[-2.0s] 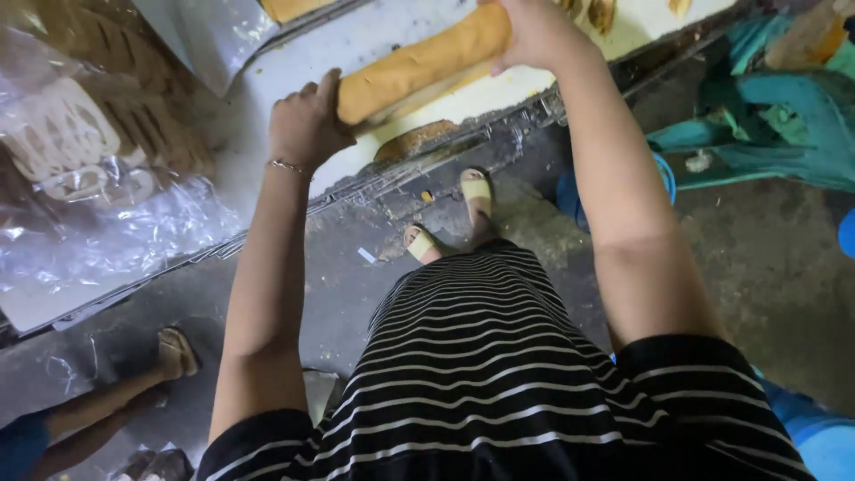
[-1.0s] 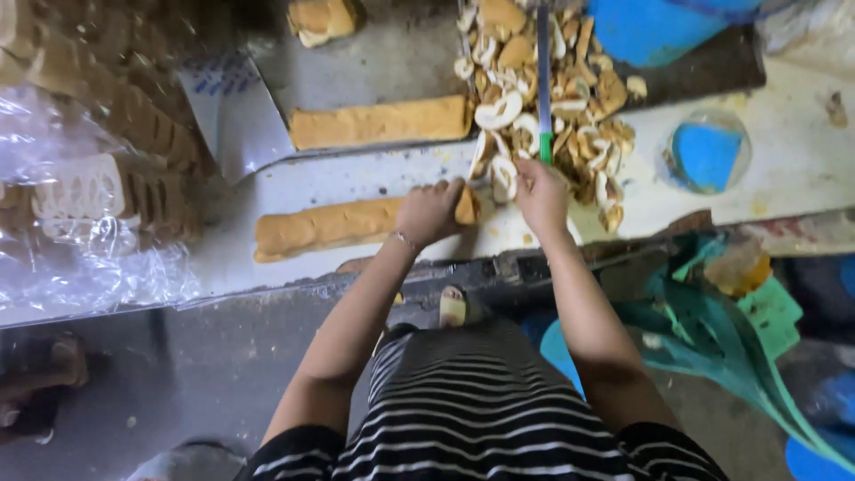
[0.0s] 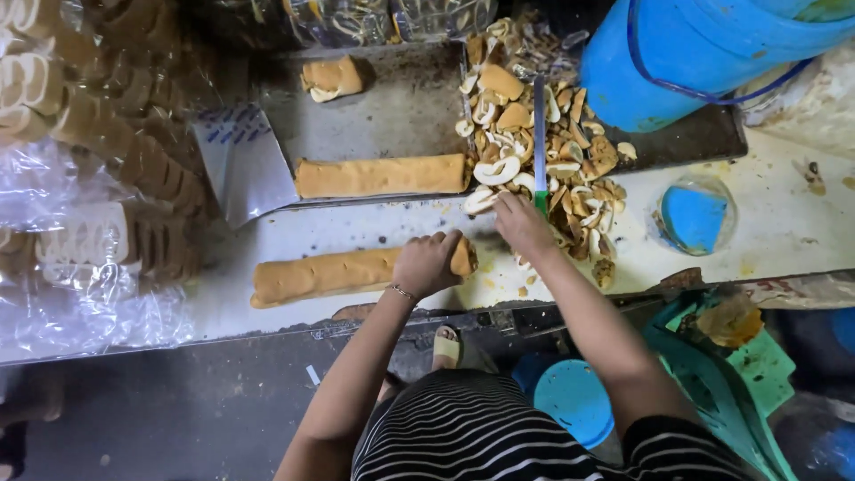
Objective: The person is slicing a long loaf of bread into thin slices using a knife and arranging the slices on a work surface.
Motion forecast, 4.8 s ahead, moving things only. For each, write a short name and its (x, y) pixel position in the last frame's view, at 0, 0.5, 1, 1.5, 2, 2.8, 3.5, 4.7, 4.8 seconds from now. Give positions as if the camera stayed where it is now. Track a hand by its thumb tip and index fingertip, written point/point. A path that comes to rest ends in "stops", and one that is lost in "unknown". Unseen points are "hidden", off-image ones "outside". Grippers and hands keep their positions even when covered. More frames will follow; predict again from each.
long knife with green handle: (540, 154) (540, 154) (547, 181) (473, 291) (478, 298) (481, 316) (482, 320) (478, 325) (485, 320)
pale curved bread offcut: (480, 200) (577, 95) (584, 112) stops
left hand: (461, 283)/(458, 239) (462, 282)/(460, 237) (470, 279)/(464, 234) (466, 246)/(461, 235) stops
right hand: (492, 214)/(494, 208) (575, 120)/(591, 112) (545, 217)/(553, 210) (477, 355)/(485, 326) (485, 352)/(487, 317) (493, 375)/(494, 337) (481, 374)/(487, 331) (483, 381)/(489, 352) (485, 387)/(496, 351)

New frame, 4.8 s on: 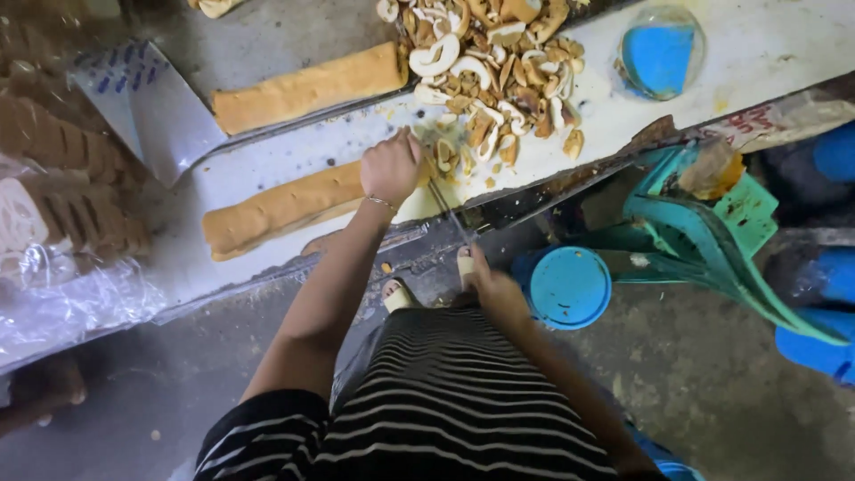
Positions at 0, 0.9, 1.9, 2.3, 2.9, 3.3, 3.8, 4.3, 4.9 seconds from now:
long golden bread roll: (315, 200) (313, 202) (312, 204) (313, 207) (312, 207) (314, 205) (314, 206) (308, 209) (300, 211)
long knife with green handle: (454, 220) (594, 144) (427, 210) (427, 213) (419, 196) (427, 203) (439, 226) (421, 235) (399, 192)
left hand: (414, 145)/(409, 133) (536, 85)/(488, 68) (408, 152)/(402, 147) (408, 155)/(397, 146) (427, 159)/(393, 140) (425, 158)/(393, 139) (426, 156)/(390, 140) (397, 159)/(388, 148) (409, 162)/(379, 144)
right hand: (468, 286)/(473, 249) (606, 218)/(603, 197) (453, 283)/(451, 246) (451, 261)/(442, 231) (441, 239)/(433, 212) (444, 250)/(434, 218) (469, 290)/(451, 249) (444, 299)/(438, 262) (420, 236)/(411, 207)

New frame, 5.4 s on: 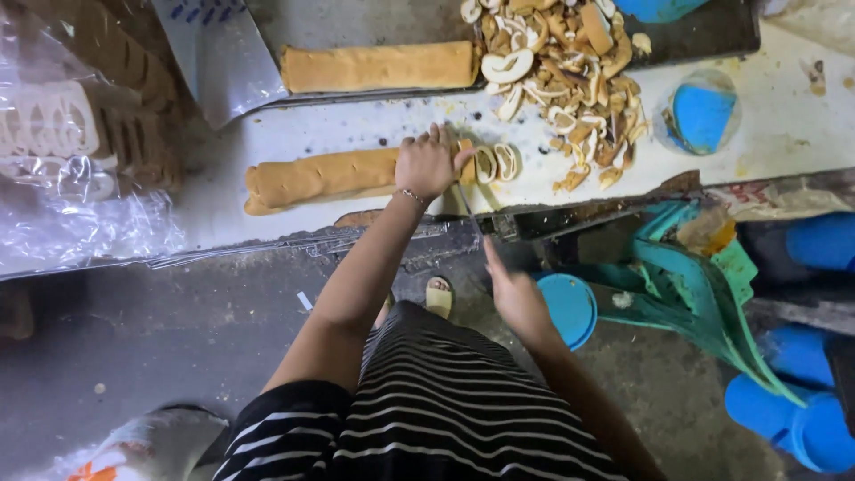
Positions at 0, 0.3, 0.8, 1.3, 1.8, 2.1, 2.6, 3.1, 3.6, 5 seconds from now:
long golden bread roll: (355, 175) (356, 170) (356, 173) (346, 172) (344, 174) (347, 175) (346, 175) stops
long knife with green handle: (469, 211) (461, 188) (468, 232) (462, 206) (448, 181) (453, 194) (440, 169) (450, 202) (450, 210) (440, 193)
left hand: (475, 150)/(443, 128) (474, 148)/(442, 128) (469, 145)/(440, 130) (441, 146)/(432, 136) (458, 151)/(430, 128) (462, 153)/(430, 129) (462, 153)/(430, 130) (463, 148)/(428, 127) (428, 148)/(418, 134) (445, 148)/(418, 131)
right hand: (486, 263)/(481, 231) (472, 239)/(468, 207) (495, 293)/(480, 258) (477, 279)/(476, 242) (467, 228)/(458, 196) (465, 236)/(458, 204) (453, 226)/(451, 194) (474, 268)/(458, 231) (465, 278)/(463, 244) (448, 241)/(445, 211)

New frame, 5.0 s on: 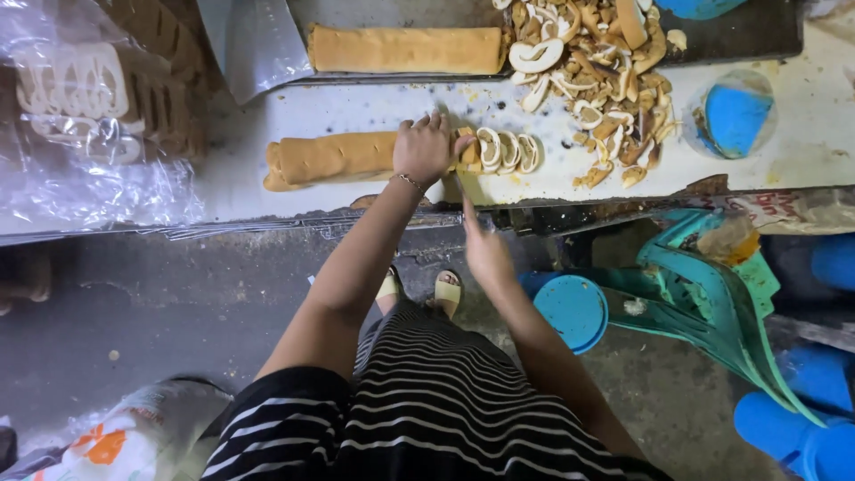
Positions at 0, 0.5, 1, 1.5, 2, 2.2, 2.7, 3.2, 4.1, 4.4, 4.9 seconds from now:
long knife with green handle: (460, 182) (470, 226) (450, 177) (444, 171) (456, 208) (443, 163) (455, 217) (443, 194) (425, 161) (435, 180) (435, 190)
left hand: (468, 136)/(442, 117) (472, 137)/(443, 114) (438, 136)/(429, 117) (457, 139)/(431, 117) (460, 139)/(432, 118) (457, 139)/(432, 119) (457, 135)/(430, 119) (429, 134)/(419, 118) (444, 137)/(419, 117) stops
right hand: (464, 230)/(463, 200) (486, 297)/(477, 258) (462, 238)/(461, 203) (457, 214)/(453, 181) (468, 260)/(465, 225) (455, 223)/(452, 191) (473, 282)/(460, 243) (457, 259)/(456, 226) (439, 218)/(438, 187) (445, 234)/(441, 202) (443, 251)/(437, 214)

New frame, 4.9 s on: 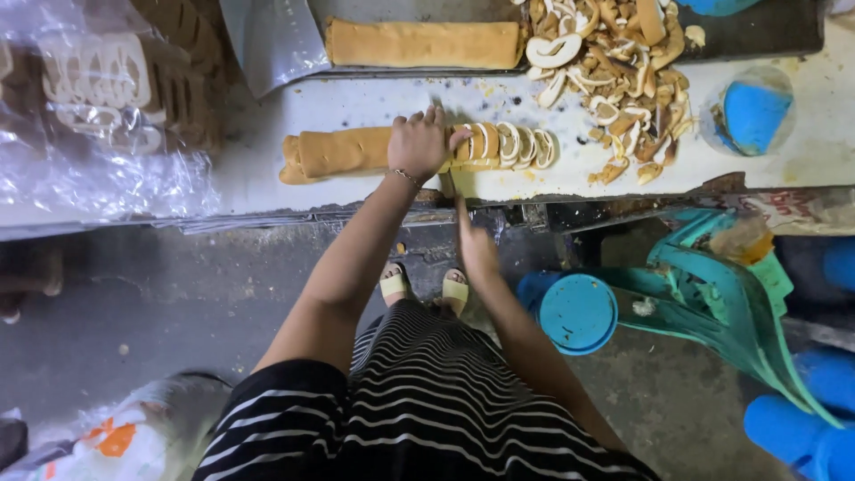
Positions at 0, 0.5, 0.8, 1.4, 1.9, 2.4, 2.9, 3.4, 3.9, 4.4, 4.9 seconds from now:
long knife with green handle: (454, 184) (455, 196) (436, 152) (436, 159) (451, 193) (455, 232) (433, 175) (422, 160) (438, 203) (431, 187) (465, 267)
left hand: (465, 133)/(438, 115) (438, 129)/(427, 115) (432, 130)/(425, 112) (450, 133)/(427, 113) (451, 131)/(427, 115) (449, 134)/(429, 114) (424, 134)/(416, 119) (442, 134)/(414, 112) (443, 138)/(415, 117) (444, 137)/(416, 121) (377, 131)/(370, 98)
right hand: (461, 245)/(455, 209) (465, 264)/(466, 228) (452, 214)/(448, 177) (451, 216)/(446, 183) (460, 243)/(456, 208) (480, 294)/(462, 258) (447, 237)/(445, 201) (435, 207)/(432, 178) (450, 250)/(445, 216) (441, 236)/(437, 203) (491, 324)/(484, 282)

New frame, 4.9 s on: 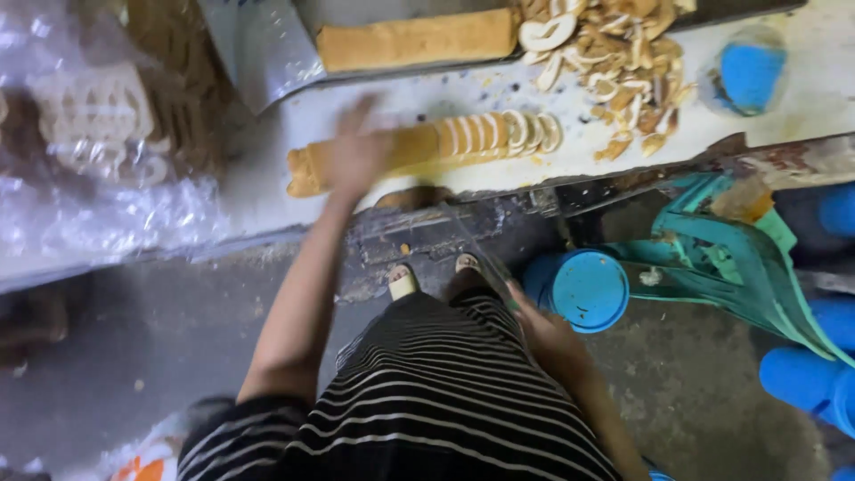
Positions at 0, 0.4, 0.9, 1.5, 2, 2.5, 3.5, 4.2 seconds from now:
long golden bread roll: (363, 156) (368, 157) (424, 150) (411, 145) (409, 148) (407, 147) (408, 147) (401, 152)
long knife with green handle: (489, 262) (537, 189) (543, 140) (499, 172) (497, 174) (480, 147) (517, 235) (475, 158)
left hand: (384, 136)/(373, 103) (283, 154)/(292, 138) (329, 140)/(339, 131) (468, 118)/(460, 131) (479, 118)/(455, 126) (488, 123)/(457, 130) (485, 119)/(459, 109) (457, 124)/(444, 122)
right hand: (522, 315)/(511, 275) (579, 272)/(569, 235) (586, 215)/(576, 180) (517, 246)/(515, 213) (518, 233)/(508, 195) (498, 202)/(491, 172) (536, 297)/(526, 255) (496, 217)/(489, 181)

